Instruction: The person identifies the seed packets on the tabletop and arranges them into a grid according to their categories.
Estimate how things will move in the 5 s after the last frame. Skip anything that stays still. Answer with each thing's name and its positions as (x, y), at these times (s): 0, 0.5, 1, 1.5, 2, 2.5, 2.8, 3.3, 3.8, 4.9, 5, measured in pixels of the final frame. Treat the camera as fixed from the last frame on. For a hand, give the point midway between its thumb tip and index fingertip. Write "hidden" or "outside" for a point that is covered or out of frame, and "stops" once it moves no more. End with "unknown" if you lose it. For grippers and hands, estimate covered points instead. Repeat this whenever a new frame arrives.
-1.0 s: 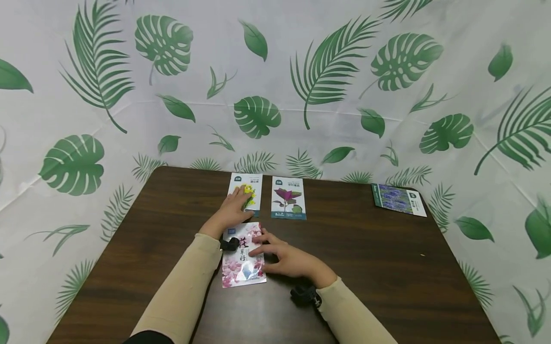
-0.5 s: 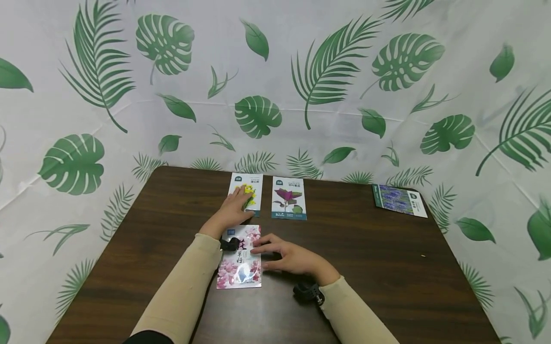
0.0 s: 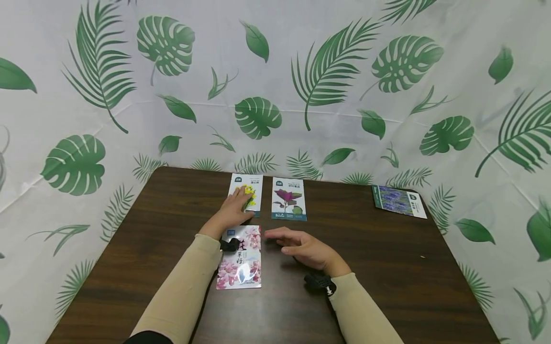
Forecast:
purple lavender seed packet: (399, 202) (399, 202) (399, 202) (399, 202) (399, 201) (393, 202) (386, 203) (374, 205) (365, 213) (348, 228) (347, 229)
right hand: (278, 242) (319, 217) (371, 200) (396, 202) (387, 202) (376, 205) (375, 207) (373, 211) (369, 213) (352, 223) (350, 224)

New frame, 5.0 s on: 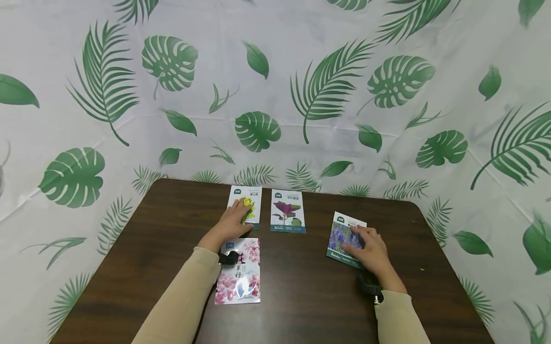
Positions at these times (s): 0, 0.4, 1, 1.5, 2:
purple lavender seed packet: (346, 240) (337, 247) (316, 260) (300, 270) (294, 272)
right hand: (349, 235) (340, 243) (315, 258) (299, 266) (296, 269)

